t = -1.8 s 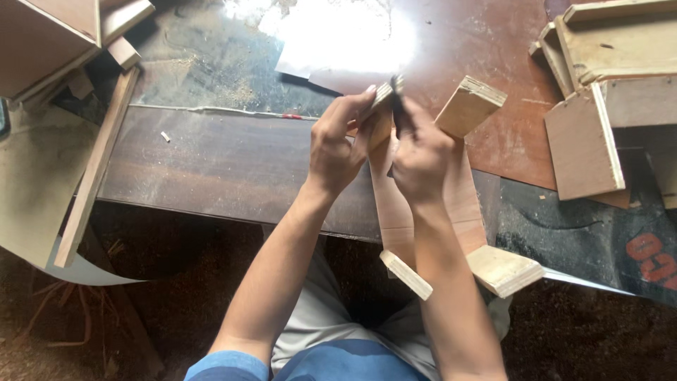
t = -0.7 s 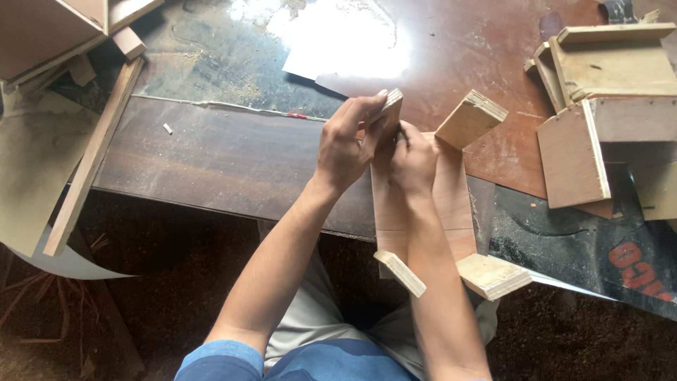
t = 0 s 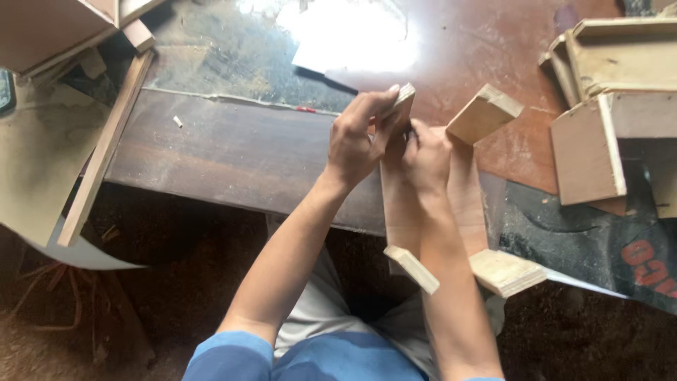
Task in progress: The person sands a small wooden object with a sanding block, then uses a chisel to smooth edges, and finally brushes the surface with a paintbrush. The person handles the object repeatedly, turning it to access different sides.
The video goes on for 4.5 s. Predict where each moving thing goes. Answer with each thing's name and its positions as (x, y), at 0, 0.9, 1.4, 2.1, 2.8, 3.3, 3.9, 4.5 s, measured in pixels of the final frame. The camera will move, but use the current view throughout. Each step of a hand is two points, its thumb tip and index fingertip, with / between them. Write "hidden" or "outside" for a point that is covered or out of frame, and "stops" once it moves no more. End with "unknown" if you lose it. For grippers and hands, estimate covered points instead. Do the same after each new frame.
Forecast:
small four-legged plywood stool: (436, 201) (433, 201) (435, 202) (437, 202) (429, 199) (450, 211) (461, 208) (459, 208)
folded black and yellow sandpaper: (408, 131) (414, 103) (412, 122) (413, 114) (410, 122) (466, 145) (425, 114) (421, 112)
left hand: (395, 112)/(395, 88) (396, 115)/(394, 93) (395, 112)/(396, 87) (392, 116)/(394, 89) (393, 112)/(395, 93) (411, 112)/(422, 89) (413, 117)/(422, 94) (408, 120)/(417, 97)
right hand: (412, 120)/(401, 106) (423, 114)/(410, 107) (417, 122)/(405, 113) (419, 123)/(408, 108) (414, 143)/(409, 140) (477, 162)/(462, 145) (434, 137)/(420, 122) (429, 134)/(417, 125)

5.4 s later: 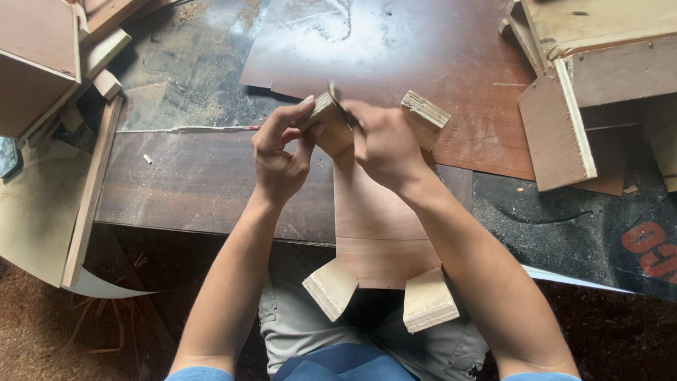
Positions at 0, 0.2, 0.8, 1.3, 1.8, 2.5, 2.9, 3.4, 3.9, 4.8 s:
small four-legged plywood stool: (385, 214) (384, 215) (371, 220) (362, 217) (358, 217) (354, 217) (356, 216) (357, 216) (355, 219) (379, 209)
folded black and yellow sandpaper: (342, 104) (335, 101) (347, 131) (338, 108) (332, 107) (334, 110) (338, 112) (350, 144) (342, 125) (369, 163)
left hand: (318, 127)/(312, 103) (318, 127)/(312, 103) (314, 130)/(307, 106) (311, 131)/(301, 107) (308, 132)/(300, 106) (305, 130)/(297, 108) (307, 132)/(301, 108) (309, 131)/(301, 107) (308, 132)/(299, 107) (313, 128)/(308, 106)
right hand: (355, 123)/(337, 112) (350, 118)/(333, 104) (348, 128)/(332, 116) (353, 118)/(339, 108) (341, 115)/(327, 98) (342, 121)/(331, 114) (343, 121)/(332, 115) (354, 134)/(339, 125) (347, 128)/(333, 122) (376, 167)/(373, 171)

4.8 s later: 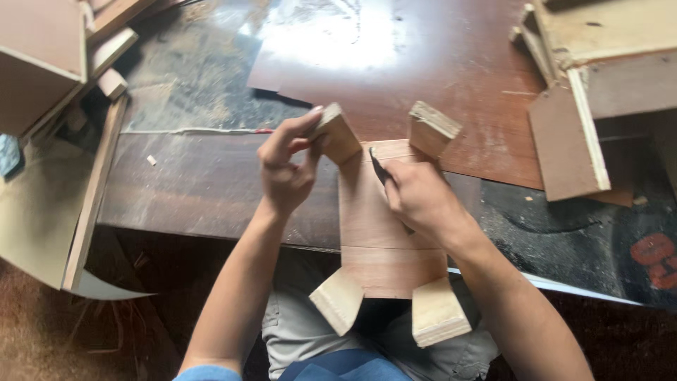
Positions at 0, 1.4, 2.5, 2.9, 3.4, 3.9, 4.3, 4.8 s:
folded black and yellow sandpaper: (381, 171) (369, 134) (369, 137) (380, 108) (376, 101) (375, 121) (378, 131) (374, 122)
left hand: (327, 135)/(324, 113) (330, 140)/(325, 116) (329, 135)/(331, 110) (339, 127)/(343, 104) (344, 124)/(349, 100) (345, 126)/(351, 105) stops
right hand: (387, 176)/(384, 180) (374, 143)/(368, 139) (386, 157)/(375, 139) (381, 147)/(387, 119) (385, 138)/(385, 117) (381, 149)/(384, 130) (382, 151)/(377, 140) (384, 141)/(376, 129)

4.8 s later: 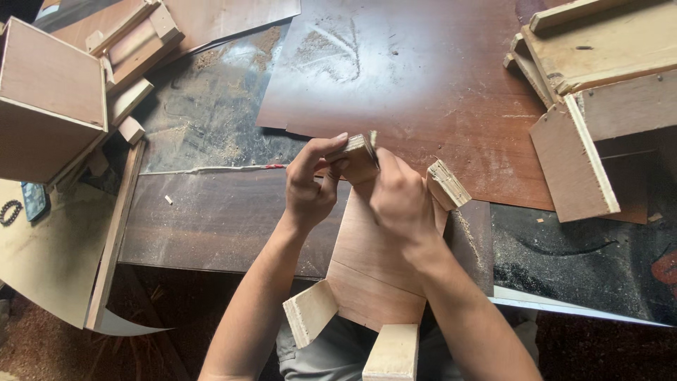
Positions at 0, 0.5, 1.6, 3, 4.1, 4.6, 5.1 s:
small four-legged plywood stool: (386, 250) (388, 249) (386, 246) (386, 252) (393, 268) (371, 252) (346, 174)
folded black and yellow sandpaper: (373, 146) (377, 145) (375, 140) (372, 143) (373, 223) (374, 219) (339, 195)
left hand: (346, 156)/(347, 134) (346, 155)/(347, 135) (346, 156)/(346, 134) (347, 159)/(349, 138) (331, 221)/(313, 186) (308, 220)/(297, 177) (325, 208)/(285, 179)
right hand: (385, 165)/(376, 152) (389, 166)/(383, 148) (385, 171)/(382, 149) (356, 163)/(371, 141) (390, 239)/(384, 223) (387, 231)/(389, 221) (353, 203)/(348, 191)

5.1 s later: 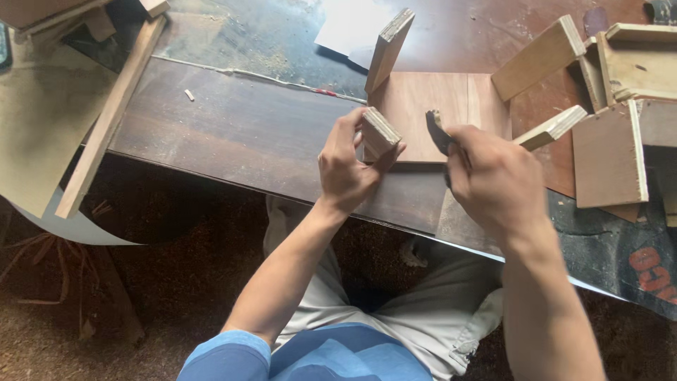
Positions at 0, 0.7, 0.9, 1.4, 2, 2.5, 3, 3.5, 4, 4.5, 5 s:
small four-legged plywood stool: (442, 119) (457, 116) (460, 113) (457, 114) (454, 117) (454, 114) (448, 119) (457, 118) stops
folded black and yellow sandpaper: (438, 134) (403, 165) (398, 151) (402, 156) (398, 155) (404, 156) (398, 157) (407, 157) (420, 158) (407, 153) (419, 183)
left hand: (402, 147)/(367, 107) (392, 140)/(382, 107) (393, 140)/(381, 107) (391, 140)/(379, 107) (385, 139)/(385, 104) (382, 139)/(384, 104) (389, 140)/(383, 105) stops
right hand: (455, 145)/(448, 133) (416, 163)/(403, 138) (411, 156)/(399, 134) (407, 161)/(398, 150) (403, 167)/(398, 162) (404, 162)/(399, 156) (404, 162)/(401, 159) (407, 159)/(403, 158) (426, 163)/(421, 165) (407, 164)/(405, 162) (410, 167)/(402, 167)

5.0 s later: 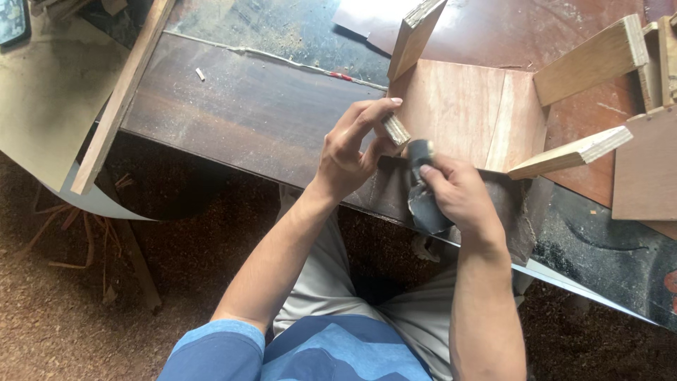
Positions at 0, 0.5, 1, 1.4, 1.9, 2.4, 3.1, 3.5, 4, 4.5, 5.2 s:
small four-legged plywood stool: (468, 116) (466, 115) (463, 117) (463, 118) (458, 124) (451, 118) (455, 121) stops
folded black and yellow sandpaper: (423, 182) (408, 181) (394, 201) (407, 161) (410, 145) (380, 160) (419, 156) (423, 134) (409, 141) (419, 173) (438, 163)
left hand: (397, 138)/(391, 100) (393, 134)/(392, 99) (395, 136)/(389, 101) (393, 134)/(390, 99) (391, 138)/(389, 104) (387, 133)/(387, 101) (390, 135)/(391, 105) (389, 135)/(389, 106) (385, 135)/(387, 109) (391, 137)/(389, 105) (395, 147)/(393, 117)
right hand: (416, 165)/(407, 164) (419, 170)/(408, 173) (394, 179)/(384, 182) (409, 166)/(406, 171) (411, 164)/(408, 164) (397, 178)/(378, 157) (430, 163)/(402, 152) (437, 153)/(413, 145) (421, 167)/(396, 147) (444, 185)/(421, 178) (478, 190)/(439, 171)

